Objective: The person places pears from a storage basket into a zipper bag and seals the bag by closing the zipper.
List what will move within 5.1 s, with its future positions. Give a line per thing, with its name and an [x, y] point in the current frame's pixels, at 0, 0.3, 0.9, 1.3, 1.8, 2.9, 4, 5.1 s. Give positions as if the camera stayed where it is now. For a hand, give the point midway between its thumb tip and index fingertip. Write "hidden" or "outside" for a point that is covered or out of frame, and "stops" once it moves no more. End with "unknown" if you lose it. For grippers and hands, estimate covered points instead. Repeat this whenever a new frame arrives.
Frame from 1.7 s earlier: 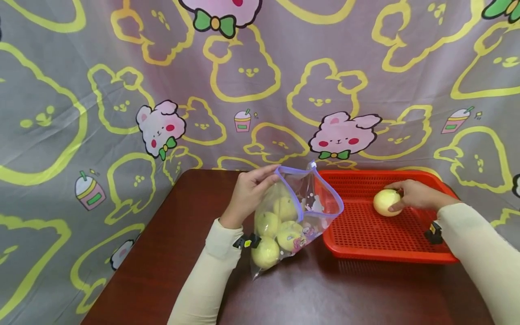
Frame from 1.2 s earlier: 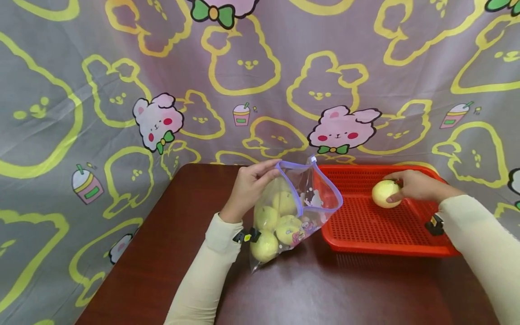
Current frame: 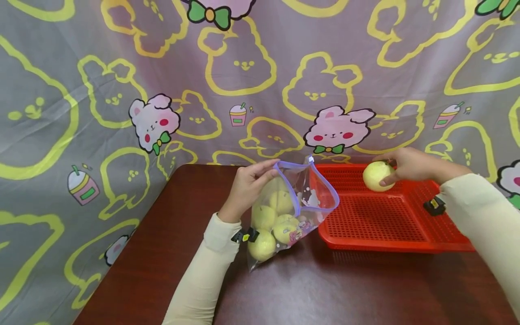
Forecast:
yellow pear: [378, 176] [376, 171] [369, 160] [359, 157] [343, 158] [318, 166] [307, 175] [300, 191]
right hand: [375, 174] [373, 169] [365, 159] [357, 155] [342, 156] [316, 165] [306, 176] [296, 192]

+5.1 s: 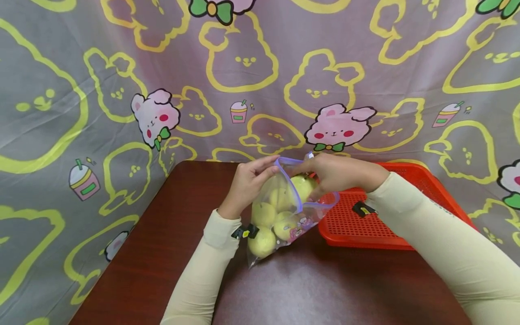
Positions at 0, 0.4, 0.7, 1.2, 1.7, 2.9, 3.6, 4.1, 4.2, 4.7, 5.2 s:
yellow pear: [301, 189] [298, 192] [295, 194] [294, 197] [292, 199] [295, 203] [301, 206] stops
clear printed zipper bag with purple seal: [287, 209] [286, 208] [286, 208] [286, 208] [285, 209] [287, 212] [290, 212] [293, 215] [293, 215] [295, 216] [296, 212]
left hand: [278, 164] [278, 163] [278, 163] [278, 163] [278, 163] [282, 167] [286, 171] [286, 172] [284, 170] [285, 183] [299, 213]
right hand: [297, 190] [297, 192] [294, 193] [295, 197] [294, 197] [291, 202] [298, 195] [311, 185] [315, 181] [333, 168] [328, 152]

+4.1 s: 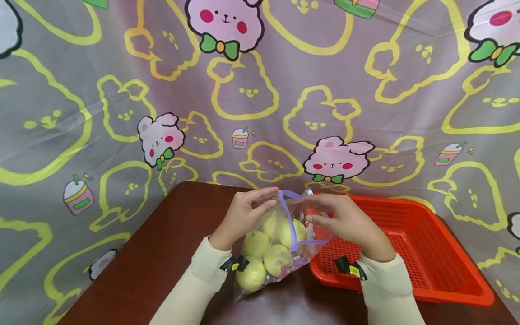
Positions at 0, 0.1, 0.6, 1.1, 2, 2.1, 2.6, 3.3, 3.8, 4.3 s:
yellow pear: [292, 233] [292, 233] [292, 233] [292, 233] [292, 233] [292, 233] [292, 233] [292, 228] [286, 230] [279, 236]
clear printed zipper bag with purple seal: [281, 242] [281, 242] [282, 243] [284, 239] [281, 238] [282, 238] [283, 233] [281, 231] [271, 230] [262, 228]
left hand: [277, 198] [275, 195] [275, 208] [286, 241] [294, 242] [291, 240] [290, 236] [274, 224] [251, 215] [229, 205]
right hand: [303, 212] [306, 208] [324, 196] [322, 180] [307, 191] [307, 191] [303, 192] [305, 190] [307, 191] [307, 201]

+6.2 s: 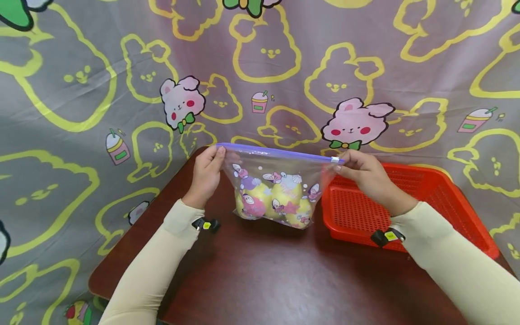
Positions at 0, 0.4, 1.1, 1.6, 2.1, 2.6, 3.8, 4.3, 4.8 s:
left hand: [228, 151] [233, 149] [232, 148] [236, 146] [237, 149] [239, 149] [323, 158] [337, 159] [338, 159]

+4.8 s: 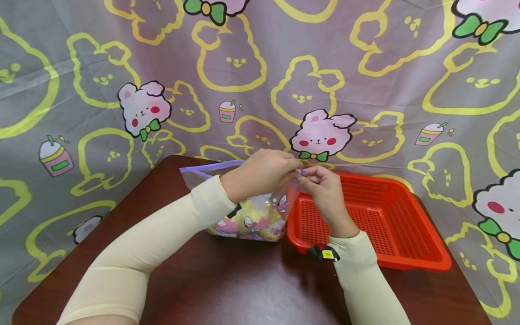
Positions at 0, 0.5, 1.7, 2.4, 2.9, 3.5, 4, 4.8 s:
left hand: [300, 173] [298, 174] [299, 173] [293, 174] [287, 173] [283, 171] [282, 170] [285, 171]

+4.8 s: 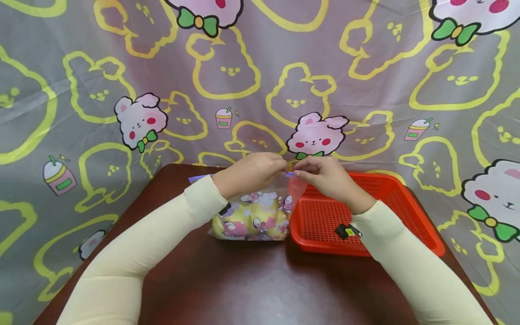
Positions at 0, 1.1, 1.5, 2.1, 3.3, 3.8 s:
left hand: [285, 175] [286, 172] [284, 173] [279, 171] [269, 171] [267, 170]

